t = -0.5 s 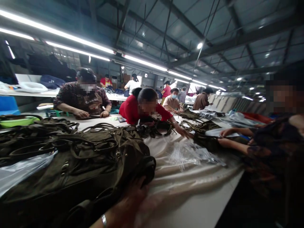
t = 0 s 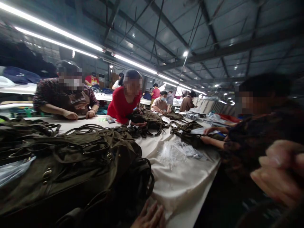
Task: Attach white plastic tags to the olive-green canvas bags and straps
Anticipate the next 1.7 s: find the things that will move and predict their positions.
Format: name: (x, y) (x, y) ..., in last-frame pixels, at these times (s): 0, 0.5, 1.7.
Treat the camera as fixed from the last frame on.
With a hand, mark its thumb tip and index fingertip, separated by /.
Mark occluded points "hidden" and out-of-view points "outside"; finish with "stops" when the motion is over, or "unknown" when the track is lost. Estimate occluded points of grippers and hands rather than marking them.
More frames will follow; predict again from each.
olive-green strap with metal buckle: hidden (204, 205) outside
left hand: (158, 224)/(167, 217) (207, 212)/(209, 199) outside

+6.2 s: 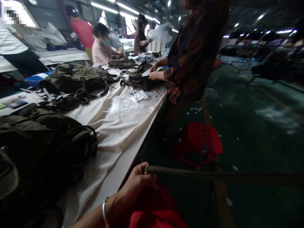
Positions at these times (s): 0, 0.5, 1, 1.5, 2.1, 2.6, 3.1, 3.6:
olive-green strap with metal buckle: (209, 175) (201, 180) (275, 206) (177, 182) (165, 172) (135, 182) outside (59, 226)
left hand: (158, 176)/(149, 175) (146, 174)/(149, 168) (138, 192)/(149, 197) (153, 195)/(162, 196) (143, 172)/(149, 176) (85, 189)/(94, 187) outside outside

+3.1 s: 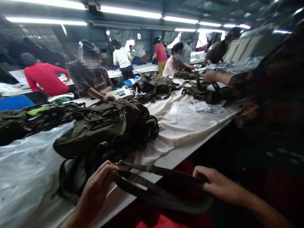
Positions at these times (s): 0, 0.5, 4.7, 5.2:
olive-green strap with metal buckle: (159, 182) (138, 165) (128, 172) (117, 193)
olive-green canvas bag: (100, 125) (100, 125) (96, 112) (88, 114)
left hand: (117, 172)/(120, 175) (105, 193)/(109, 191) (102, 199)/(105, 206) (102, 206)/(108, 204)
right hand: (204, 186)/(198, 182) (162, 143)/(158, 141) (107, 123)/(94, 124) (125, 197)/(115, 182)

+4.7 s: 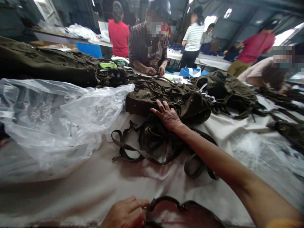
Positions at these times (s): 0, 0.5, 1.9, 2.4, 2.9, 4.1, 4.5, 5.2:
olive-green strap with metal buckle: (178, 208) outside (169, 224) (177, 192) (170, 199) (161, 191) (171, 198) (182, 206)
olive-green canvas bag: (167, 100) (175, 106) stops
left hand: (142, 219)/(141, 226) outside (147, 215)/(147, 227) (127, 189)/(129, 195) (118, 204)/(129, 189) (131, 169)/(136, 170) (142, 182)/(145, 172) (144, 177)/(141, 171)
right hand: (164, 115)/(151, 109) outside/(158, 205) (188, 225)/(175, 203) (216, 185)/(205, 175) (208, 194)/(199, 185) (173, 171)/(166, 169) (175, 182)/(167, 175) (204, 183)/(196, 176)

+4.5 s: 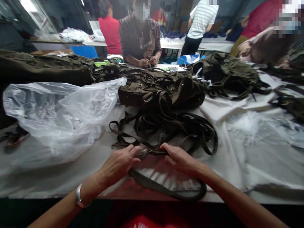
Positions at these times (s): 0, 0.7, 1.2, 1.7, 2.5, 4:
olive-green strap with metal buckle: (164, 171) (173, 177) (178, 176) (176, 174) (164, 165) (173, 161)
left hand: (138, 160)/(140, 153) (139, 157)/(137, 152) (156, 199)/(155, 182) (129, 188)/(136, 187) (131, 171)/(137, 165) (131, 163)/(136, 160)
right hand: (167, 159)/(160, 153) (193, 157)/(187, 153) (188, 155)/(185, 153) (193, 148)/(189, 147) (198, 157)/(187, 151) (144, 164)/(140, 165)

